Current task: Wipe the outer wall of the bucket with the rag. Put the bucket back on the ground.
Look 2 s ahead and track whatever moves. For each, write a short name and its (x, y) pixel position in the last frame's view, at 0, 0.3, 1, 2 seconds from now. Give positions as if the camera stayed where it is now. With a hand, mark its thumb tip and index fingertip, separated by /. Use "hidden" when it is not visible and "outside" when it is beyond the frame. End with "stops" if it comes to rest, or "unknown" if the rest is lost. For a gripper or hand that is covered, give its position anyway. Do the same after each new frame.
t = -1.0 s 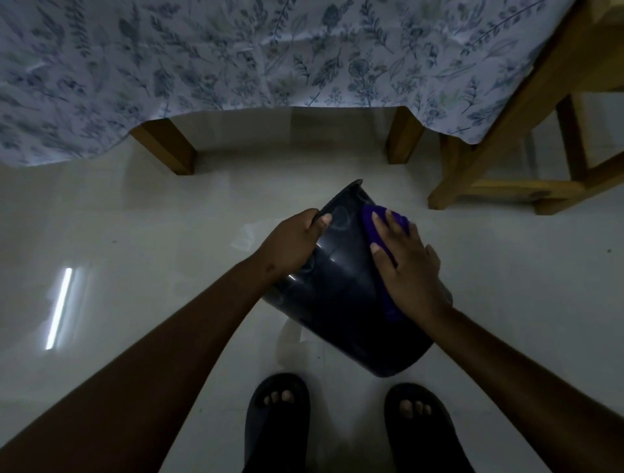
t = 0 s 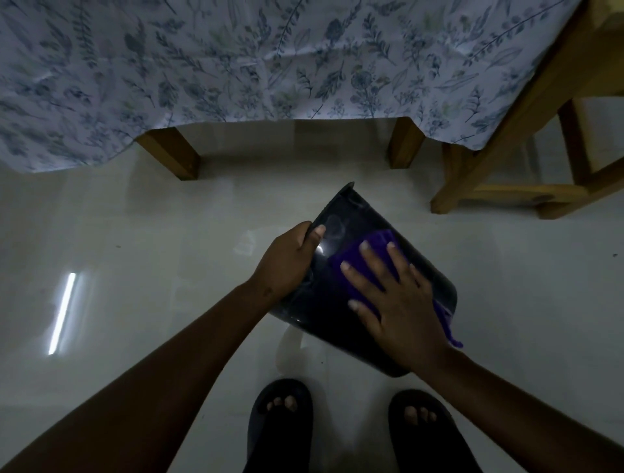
black plastic bucket: (359, 288) (358, 288) (314, 201) (346, 249)
purple rag: (380, 271) (400, 265) (425, 258) (501, 244)
left hand: (319, 223)/(319, 240) (324, 219)/(318, 243) (338, 266)/(332, 259) (430, 256)/(418, 232)
right hand: (352, 300)/(348, 260) (399, 237)/(398, 216) (438, 231)/(442, 197) (522, 212)/(527, 172)

